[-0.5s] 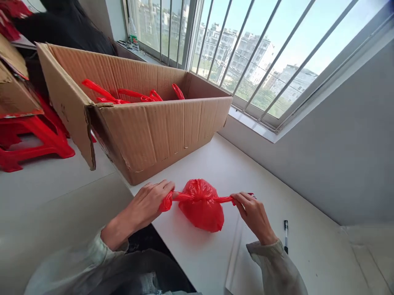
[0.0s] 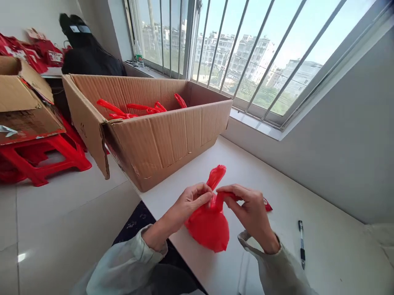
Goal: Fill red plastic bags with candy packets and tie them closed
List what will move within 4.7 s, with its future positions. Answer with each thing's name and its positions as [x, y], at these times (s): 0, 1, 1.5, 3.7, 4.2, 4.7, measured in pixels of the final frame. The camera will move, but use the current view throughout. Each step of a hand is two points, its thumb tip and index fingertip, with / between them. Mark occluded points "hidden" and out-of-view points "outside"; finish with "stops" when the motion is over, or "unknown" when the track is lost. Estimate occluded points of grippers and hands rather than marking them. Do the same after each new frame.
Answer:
filled red plastic bag: [209, 223] [199, 199] [208, 187] [158, 64] [168, 102] [167, 99]
left hand: [215, 196]/[212, 202] [203, 199]/[193, 196] [203, 195]/[203, 198] [86, 89]/[98, 98] [86, 91]/[99, 99] [109, 121]/[129, 119]
right hand: [228, 196]/[217, 194] [208, 215]/[203, 223] [211, 188]/[205, 184] [169, 64]/[174, 75] [174, 104]/[177, 107] [158, 125]/[149, 120]

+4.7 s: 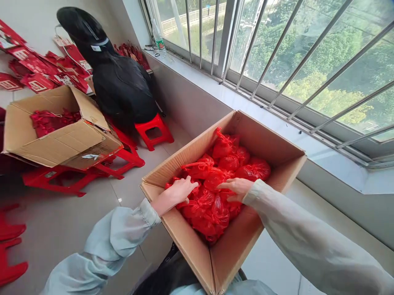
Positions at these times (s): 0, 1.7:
left hand: [186, 198]/[197, 186] [205, 190]/[201, 175]
right hand: [229, 198]/[216, 187] [205, 184]/[202, 174]

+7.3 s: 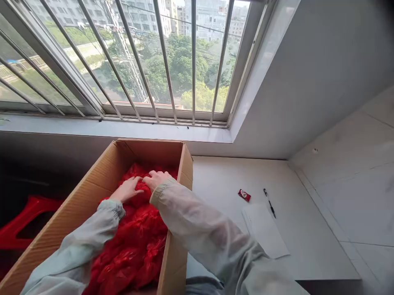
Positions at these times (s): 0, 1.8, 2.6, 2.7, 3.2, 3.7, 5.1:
black and clear pen: [270, 203] [261, 254] [255, 221] [254, 217] [255, 215] [255, 218] [257, 222]
white notebook: [266, 229] [266, 228] [247, 234] [247, 233] stops
left hand: [143, 188]/[144, 181] [208, 238]/[217, 221] [240, 224]/[236, 212] stops
right hand: [151, 187]/[148, 183] [255, 240]/[250, 238] unknown

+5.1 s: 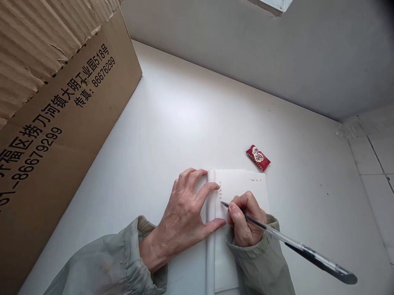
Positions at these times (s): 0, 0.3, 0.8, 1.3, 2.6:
black and clear pen: [281, 237] [280, 236] [283, 237] [282, 237] [310, 194]
right hand: [233, 204]/[236, 216] [233, 204]/[236, 216] [236, 204]/[238, 216] [235, 204]/[238, 215] [289, 197]/[300, 212]

